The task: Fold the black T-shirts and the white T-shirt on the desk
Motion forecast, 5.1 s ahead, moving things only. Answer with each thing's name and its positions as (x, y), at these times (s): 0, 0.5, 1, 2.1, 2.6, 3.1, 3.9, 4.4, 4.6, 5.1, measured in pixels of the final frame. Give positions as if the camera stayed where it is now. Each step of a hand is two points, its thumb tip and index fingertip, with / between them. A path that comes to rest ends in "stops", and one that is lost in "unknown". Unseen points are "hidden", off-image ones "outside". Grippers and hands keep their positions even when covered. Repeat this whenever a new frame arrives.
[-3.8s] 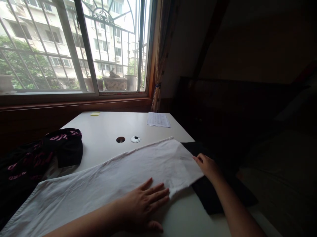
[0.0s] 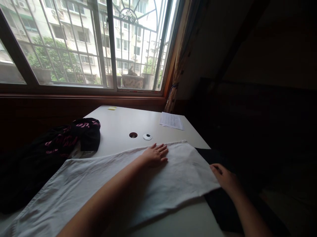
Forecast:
white T-shirt: (141, 184) (139, 186) (138, 186) (136, 186) (141, 185) (149, 180) (151, 177) (151, 180) stops
left hand: (168, 160)/(169, 150) (139, 165)/(146, 154) (113, 171)/(122, 159) (64, 196)/(73, 175) (78, 187)/(84, 168) (95, 174)/(100, 159) outside/(153, 206) (92, 205)/(101, 181) (79, 204)/(87, 180) (77, 205)/(87, 184)
right hand: (212, 167)/(211, 167) (211, 167)/(211, 168) (211, 167)/(210, 168) (212, 166)/(212, 166) (227, 167)/(227, 167) (236, 175)/(235, 175) (236, 173)/(235, 177) unknown

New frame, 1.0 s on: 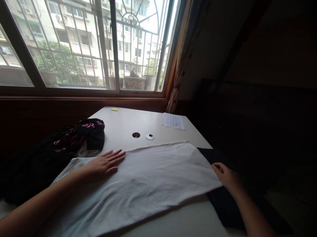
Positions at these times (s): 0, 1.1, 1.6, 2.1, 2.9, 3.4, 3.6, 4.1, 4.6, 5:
white T-shirt: (141, 184) (140, 184) (145, 183) (152, 178) (154, 176) (155, 178) (156, 177) (155, 179) stops
left hand: (118, 169)/(126, 158) (72, 191)/(80, 172) (85, 183)/(90, 166) (101, 172)/(105, 157) outside/(157, 202) (99, 200)/(107, 178) (87, 199)/(94, 177) (85, 200)/(93, 181) (85, 198)/(92, 180) (84, 196)/(90, 179)
right hand: (213, 167)/(213, 167) (215, 166)/(215, 166) (229, 166)/(230, 167) (238, 174)/(238, 175) (238, 173)/(238, 177) unknown

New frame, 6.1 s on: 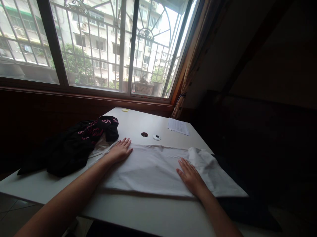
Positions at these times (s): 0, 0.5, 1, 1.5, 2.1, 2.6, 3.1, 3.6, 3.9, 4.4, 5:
white T-shirt: (159, 170) (158, 172) (156, 177) stops
left hand: (132, 150)/(132, 142) (124, 155)/(123, 145) unknown
right hand: (178, 170)/(179, 161) (177, 172)/(178, 162) (176, 176)/(175, 165) (208, 173)/(207, 165) (217, 179)/(215, 172) (217, 179)/(215, 172) (185, 163)/(185, 155) (158, 158)/(159, 150) (170, 155)/(172, 149) (185, 154)/(187, 149) (206, 157)/(205, 155)

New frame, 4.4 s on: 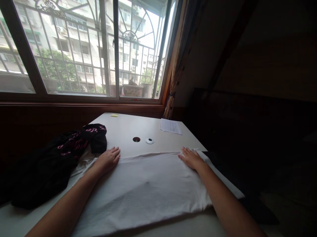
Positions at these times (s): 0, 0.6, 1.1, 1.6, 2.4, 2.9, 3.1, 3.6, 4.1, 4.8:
white T-shirt: (150, 188) (150, 185) (149, 184) (149, 183) stops
left hand: (119, 156)/(121, 150) (119, 156)/(121, 151) (121, 157)/(122, 156) stops
right hand: (179, 155)/(181, 149) (200, 156)/(198, 153) (204, 156)/(204, 153) (206, 156)/(206, 157) stops

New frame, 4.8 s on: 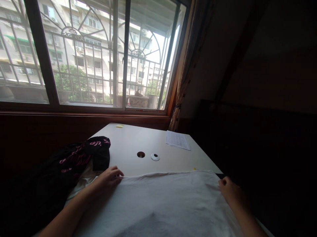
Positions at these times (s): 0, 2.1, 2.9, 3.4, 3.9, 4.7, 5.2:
white T-shirt: (154, 209) (152, 215) (150, 215) (128, 217) (131, 213) (142, 217) (142, 220)
left hand: (122, 178)/(123, 177) (107, 174)/(106, 174) (107, 174)/(108, 166) (107, 174)/(108, 167) (106, 179)/(109, 170) (116, 182)/(121, 175) (125, 187)/(133, 184)
right hand: (221, 180)/(221, 184) (232, 194)/(238, 197) unknown

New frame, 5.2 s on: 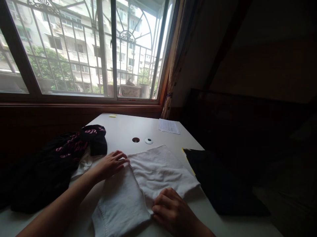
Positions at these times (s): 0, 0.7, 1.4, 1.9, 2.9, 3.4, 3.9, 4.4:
left hand: (124, 165)/(131, 162) (131, 160)/(135, 159) (109, 152)/(116, 151) (99, 159)/(107, 162) (142, 171)/(144, 159) (127, 165)/(129, 155) (121, 162)/(123, 153) (121, 162)/(123, 153)
right hand: (156, 214)/(155, 212) (167, 196)/(165, 196) (131, 217)/(129, 221) outside (158, 180)/(157, 166) (167, 183)/(167, 168) (126, 217)/(125, 186) (140, 159)/(142, 150)

